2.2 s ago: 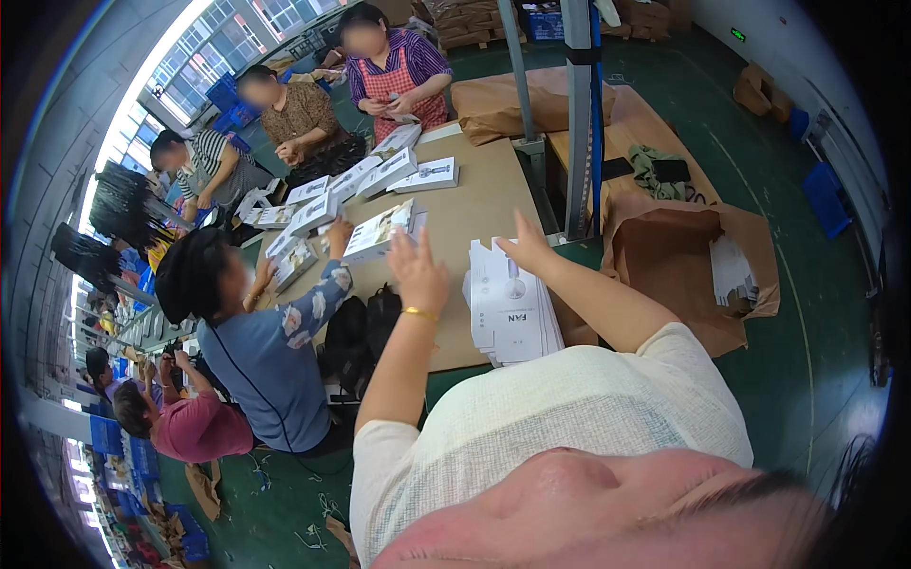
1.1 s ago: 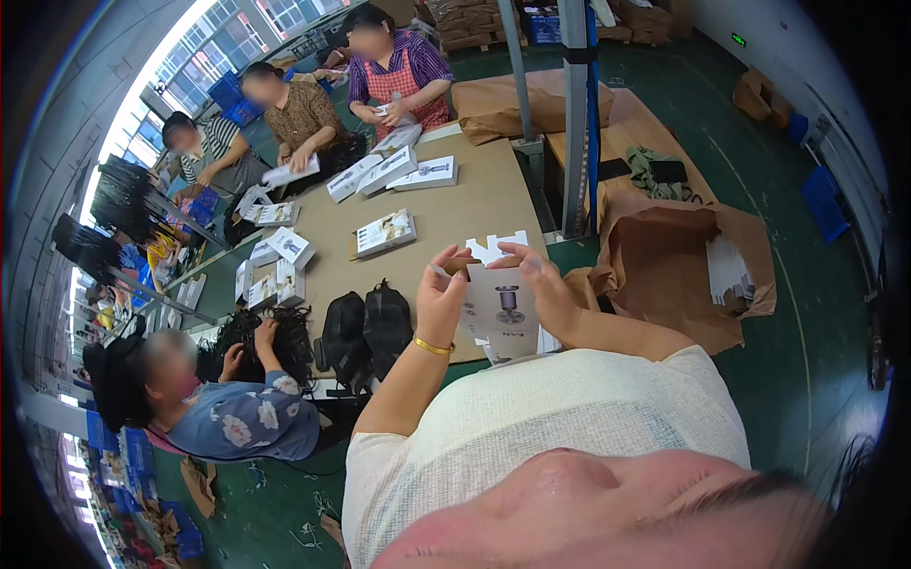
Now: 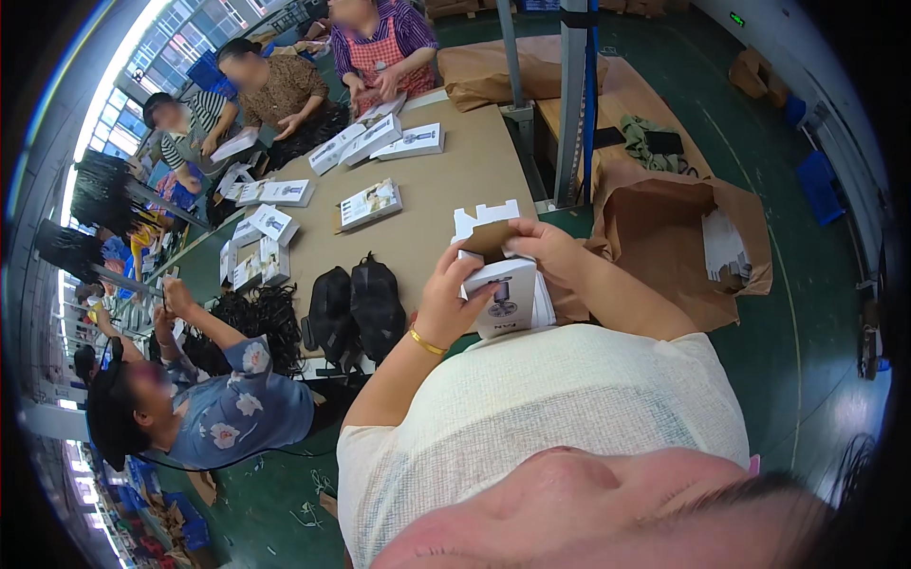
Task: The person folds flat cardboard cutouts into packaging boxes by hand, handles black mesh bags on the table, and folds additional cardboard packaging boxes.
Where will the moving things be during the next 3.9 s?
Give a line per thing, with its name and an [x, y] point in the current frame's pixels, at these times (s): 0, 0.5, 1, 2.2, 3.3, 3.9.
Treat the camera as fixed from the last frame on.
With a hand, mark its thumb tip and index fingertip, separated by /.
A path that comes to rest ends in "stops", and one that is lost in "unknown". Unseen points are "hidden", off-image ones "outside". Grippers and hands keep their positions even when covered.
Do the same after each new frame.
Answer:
white cardboard fan box: [500, 289] [501, 292] [326, 228] stops
white cardboard fan box: [487, 216] [487, 216] [497, 264] [492, 280] [496, 285] [505, 262]
left hand: [492, 289]/[479, 264] [497, 299]/[475, 276] [452, 249]/[432, 229] [454, 247]/[449, 236] [458, 266]/[437, 230] [512, 297]/[472, 236]
right hand: [510, 239]/[492, 227] [500, 271]/[484, 251] [504, 221]/[518, 198] [514, 249]/[495, 221] [508, 243]/[499, 225] [532, 227]/[518, 209]

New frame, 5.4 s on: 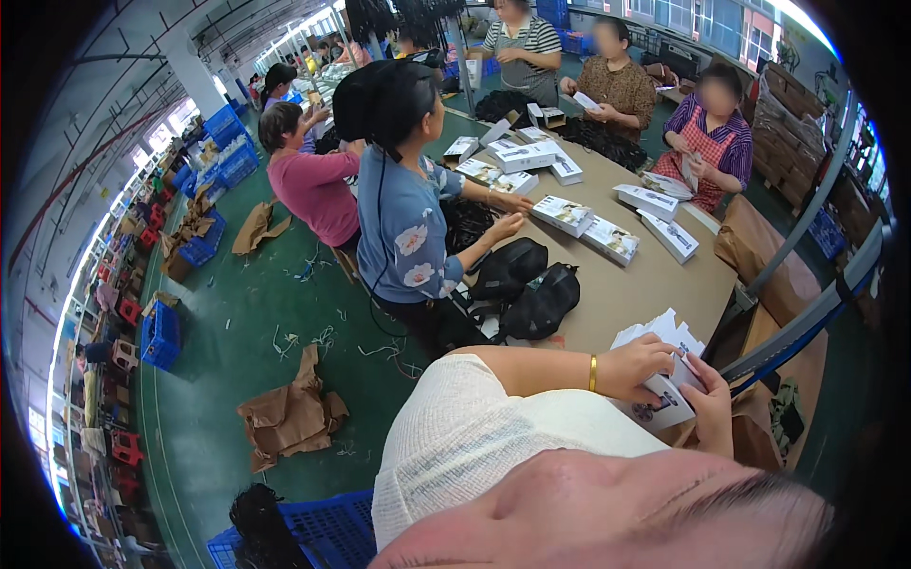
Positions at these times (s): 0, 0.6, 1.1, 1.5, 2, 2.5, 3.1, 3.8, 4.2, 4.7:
white cardboard fan box: [666, 390] [603, 195] stops
white cardboard fan box: [660, 331] [648, 373] [659, 369] [662, 376] [651, 378] [656, 382] [654, 373] [673, 398] [681, 404] [683, 411]
left hand: [653, 400]/[667, 372] [649, 344]/[637, 326] [674, 312]/[663, 321] [675, 338]/[675, 326] [659, 339]/[681, 319] [660, 349]/[688, 319] [648, 345]/[661, 338] [660, 381]/[673, 340] [658, 403]/[674, 379] [661, 403]/[678, 380]
right hand: [684, 385]/[686, 358] [677, 352]/[694, 347] [691, 362]/[701, 339] [713, 374]/[710, 346] [690, 379]/[697, 346] [692, 381]/[710, 338] [662, 375]/[682, 342] [695, 374]/[705, 358] [702, 387]/[700, 364] [687, 399]/[691, 371]

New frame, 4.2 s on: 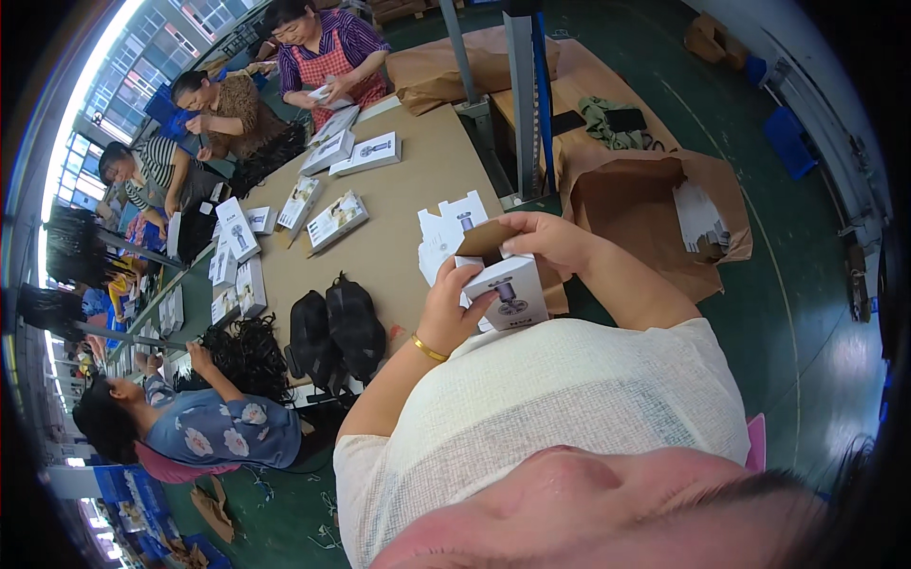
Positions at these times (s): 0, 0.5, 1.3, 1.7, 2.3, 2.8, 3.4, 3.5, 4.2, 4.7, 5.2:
white cardboard fan box: [504, 284] [513, 287] [305, 193] [305, 193] [305, 193] [305, 193] [305, 193] hidden hidden hidden hidden
white cardboard fan box: [454, 223] [454, 223] [465, 259] [453, 267] [472, 283] [476, 301] [321, 200] [304, 190] stops
white cardboard fan box: hidden hidden hidden hidden hidden [466, 258] [466, 258] [472, 262] [424, 283] [436, 335] [465, 304]
left hand: [494, 296]/[478, 270] [497, 293]/[479, 270] [432, 242]/[421, 239] [409, 225]/[412, 231] [463, 280]/[433, 246] [467, 302]/[446, 285] [359, 244]/[324, 229] [396, 240]/[365, 226] [417, 222]/[421, 233] [457, 240]/[429, 212] [485, 288]/[470, 262]
right hand: [506, 242]/[483, 227] [509, 265]/[483, 241] [464, 215]/[472, 199] [474, 244]/[460, 218] [474, 231]/[463, 209] [483, 284]/[461, 274] [466, 193]/[467, 179] [470, 199]/[481, 182] [471, 225]/[460, 207] [493, 212]/[482, 196] [493, 234]/[473, 230]

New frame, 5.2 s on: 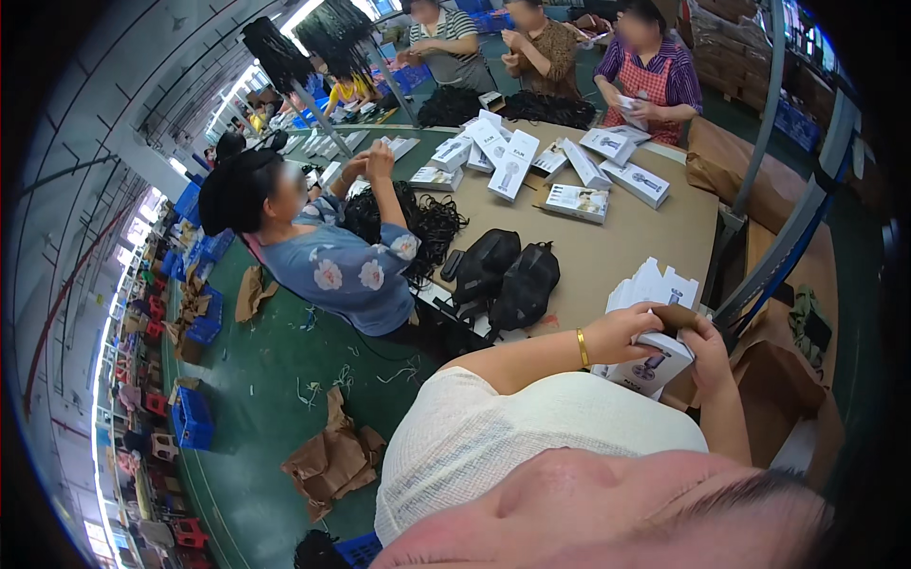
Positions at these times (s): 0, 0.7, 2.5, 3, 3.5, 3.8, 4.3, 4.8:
white cardboard fan box: [655, 356] [656, 343] [498, 196] stops
white cardboard fan box: [652, 289] [652, 289] [649, 315] [656, 317] [663, 326] [651, 335] [650, 339] [656, 353]
left hand: [651, 357]/[660, 330] [640, 345]/[642, 317] [633, 311]/[629, 292] [636, 294]/[629, 283] [655, 291]/[656, 283] [657, 279]/[652, 280] [649, 303]/[652, 267] [648, 350]/[659, 326]
right hand: [688, 327]/[679, 311] [676, 326]/[671, 308] [666, 311]/[680, 297] [692, 301]/[696, 294] [700, 307]/[703, 291] [678, 327]/[680, 312] [686, 319]/[689, 303] [689, 330]/[683, 309]

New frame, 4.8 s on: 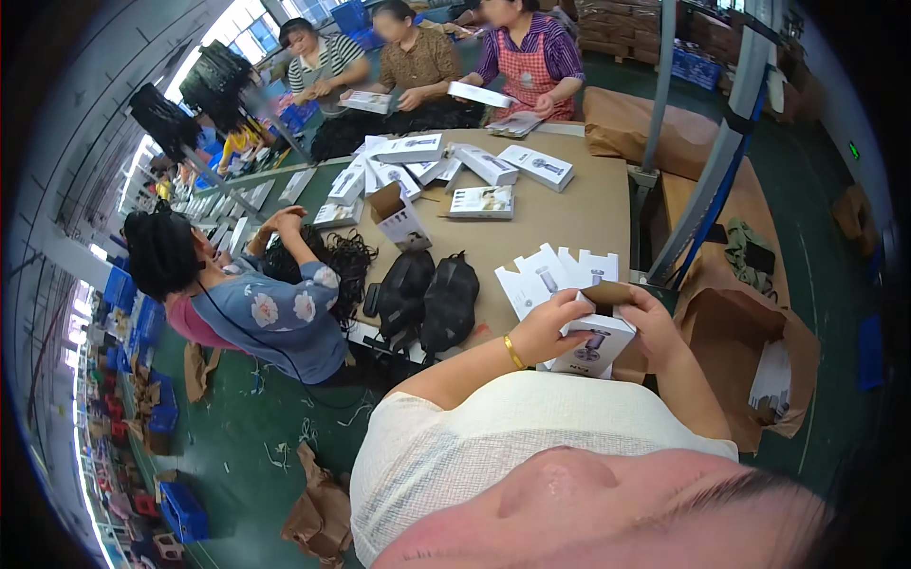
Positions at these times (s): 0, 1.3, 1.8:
white cardboard fan box: [595, 337] [543, 205] [543, 205]
white cardboard fan box: hidden [545, 246] [583, 295]
left hand: [585, 339]/[590, 312] [514, 260]/[515, 258] [542, 283]/[547, 273]
right hand: [623, 306]/[611, 287] [559, 295]/[560, 275] [605, 264]/[607, 247]

